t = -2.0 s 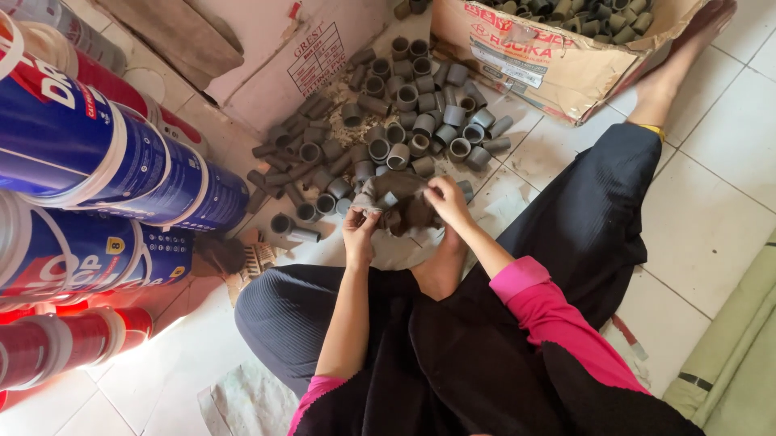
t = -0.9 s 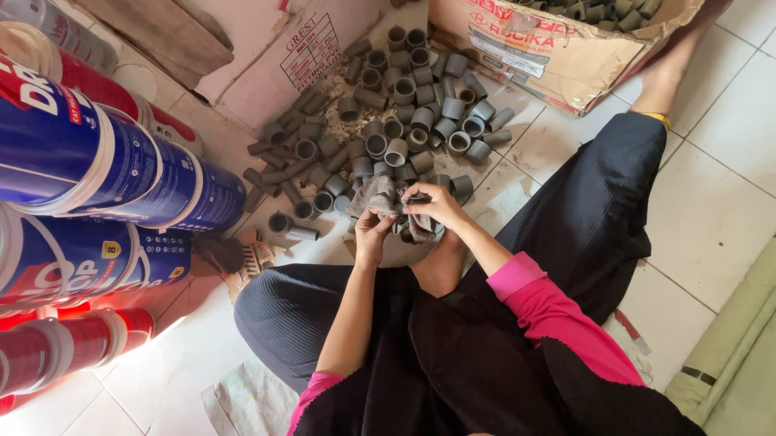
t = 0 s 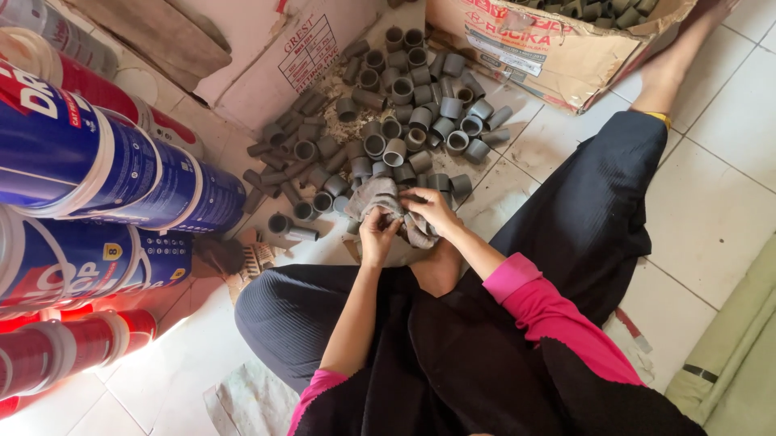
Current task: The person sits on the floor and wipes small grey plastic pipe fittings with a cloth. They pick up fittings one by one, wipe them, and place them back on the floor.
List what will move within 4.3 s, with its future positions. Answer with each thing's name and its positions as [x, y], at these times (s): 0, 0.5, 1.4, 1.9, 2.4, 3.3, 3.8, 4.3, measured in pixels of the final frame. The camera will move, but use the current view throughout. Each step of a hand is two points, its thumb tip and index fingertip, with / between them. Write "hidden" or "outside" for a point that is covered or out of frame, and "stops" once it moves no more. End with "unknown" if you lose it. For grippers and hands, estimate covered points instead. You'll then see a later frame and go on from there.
left hand: [401, 218]/[390, 210] [386, 209]/[389, 208] [381, 206]/[390, 198] [387, 213]/[383, 207] [387, 213]/[385, 212] [399, 219]/[392, 213] stops
right hand: [398, 204]/[397, 195] [396, 195]/[397, 188] [404, 203]/[402, 188] [429, 201]/[440, 193] [435, 188]/[435, 185] [418, 198]/[415, 193] [413, 206]/[410, 202] [417, 204]/[412, 203]

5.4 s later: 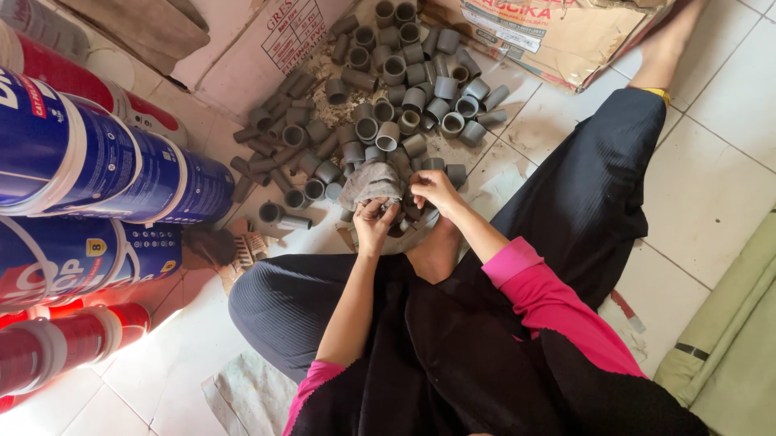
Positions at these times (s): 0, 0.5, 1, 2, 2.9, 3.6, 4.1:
grey-brown wiping cloth: [381, 194] [382, 193] [384, 202] [388, 203] [387, 212] [389, 195] [393, 196]
small grey pipe fitting: hidden hidden [394, 204] [387, 190] [396, 181] hidden hidden
left hand: [395, 206]/[386, 198] [393, 203]/[385, 196] [377, 197]/[382, 198] [368, 192]/[358, 189] [345, 191]/[348, 184] [357, 196]/[347, 175] [350, 184]/[359, 180]
right hand: [412, 189]/[411, 188] [411, 188]/[411, 186] [402, 219]/[399, 207] [408, 162]/[411, 179] [402, 183]/[401, 170] [495, 126]/[489, 110] [502, 135]/[507, 120]

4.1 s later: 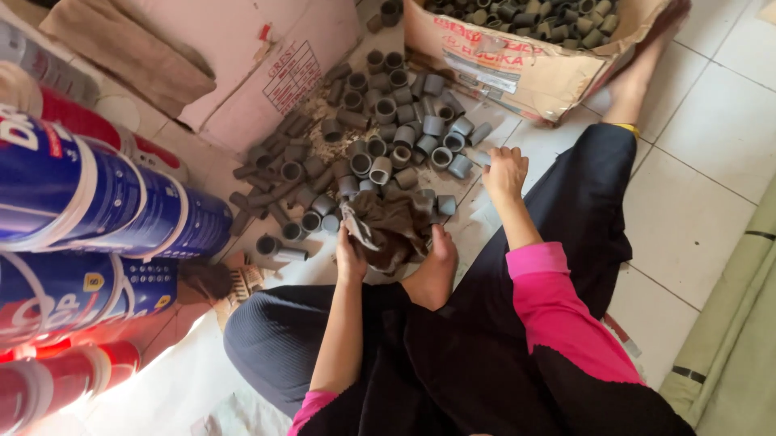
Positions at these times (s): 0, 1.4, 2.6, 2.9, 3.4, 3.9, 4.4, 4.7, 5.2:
small grey pipe fitting: [478, 156] [373, 221] [374, 230] [381, 220] [374, 225] [380, 229] [385, 234] [379, 232] [367, 228]
left hand: [345, 216]/[354, 213] [363, 227]/[362, 231] [357, 224]/[363, 226] [379, 225]/[374, 228] [352, 219]/[361, 230] [378, 228]/[378, 229] [372, 225]/[367, 235] [376, 228]/[375, 235] [380, 232]/[375, 232]
right hand: [487, 168]/[491, 155] [397, 208]/[396, 200] [391, 241]/[385, 235] [389, 222]/[386, 218] [378, 235]/[377, 216] [398, 207]/[397, 211] [376, 241]/[392, 232] [392, 206]/[397, 207] [382, 232]/[377, 219]

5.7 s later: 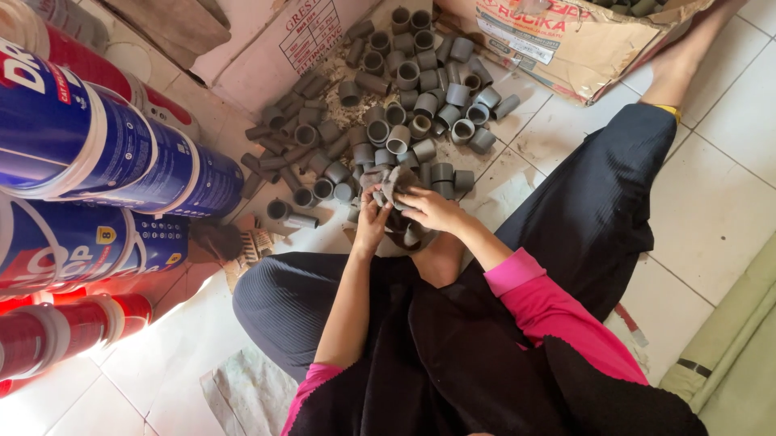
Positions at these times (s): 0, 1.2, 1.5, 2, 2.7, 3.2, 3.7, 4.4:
left hand: [390, 202]/[392, 198] [386, 209]/[383, 172] [408, 213]/[403, 205] [404, 209]/[405, 201] [406, 209]/[407, 199] [407, 208]/[403, 198] [385, 200]/[380, 181] [407, 212]/[402, 202]
right hand: [401, 212]/[390, 193] [402, 186]/[408, 198] [400, 202]/[400, 191] [399, 203]/[404, 193] [398, 202]/[403, 194] [402, 193]/[400, 188] [405, 210]/[400, 190] [407, 200]/[403, 195]

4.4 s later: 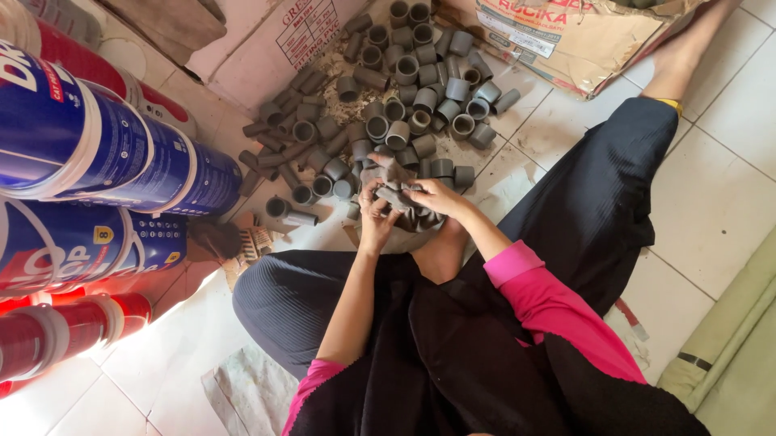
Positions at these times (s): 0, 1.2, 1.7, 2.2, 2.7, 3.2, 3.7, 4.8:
small grey pipe fitting: [390, 194] [398, 186] [385, 186] [396, 189] [408, 192] [400, 184] [397, 190] [388, 195]
left hand: [405, 207]/[400, 198] [386, 194]/[385, 182] [371, 190]/[366, 175] [385, 194]/[380, 183] [399, 201]/[392, 189] [370, 191]/[381, 186] [389, 189]/[384, 194] [375, 188]/[379, 189]
right hand: [405, 196]/[401, 191] [409, 154]/[411, 166] [403, 187]/[405, 174] [398, 204]/[389, 189] [407, 170]/[403, 173] [408, 192]/[405, 173] [395, 203]/[406, 198] [399, 211]/[399, 200]

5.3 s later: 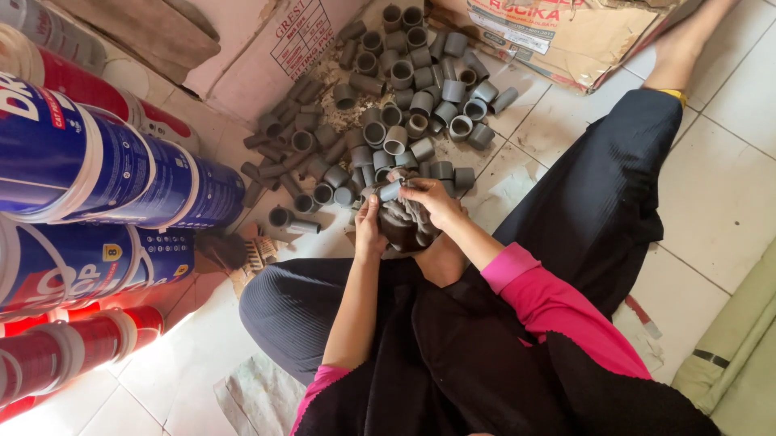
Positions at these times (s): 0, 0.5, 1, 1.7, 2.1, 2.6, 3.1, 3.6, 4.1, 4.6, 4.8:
grey-brown wiping cloth: [404, 216] [396, 206] [408, 210] [394, 207] [399, 203] [409, 205] [405, 200] [406, 209] [410, 201] stops
small grey pipe fitting: [392, 190] hidden hidden [401, 186] [400, 186] [398, 186] [397, 185] [404, 197] outside hidden hidden
left hand: [375, 192]/[382, 191] [383, 191]/[385, 190] [412, 212]/[399, 202] [345, 199]/[345, 206] [386, 200]/[385, 191] [409, 211]/[398, 205] [374, 197]/[374, 191] [373, 195]/[376, 197] [364, 196]/[367, 197] [366, 200]/[374, 196] [371, 195]/[375, 186]
right hand: [396, 187]/[399, 187] [393, 202]/[378, 190] [407, 181]/[408, 198] [410, 178]/[415, 169] [398, 203]/[400, 187] [407, 181]/[406, 180] [427, 188]/[424, 172] [406, 205]/[403, 189] outside [502, 101]/[511, 82] [506, 100]/[520, 92]

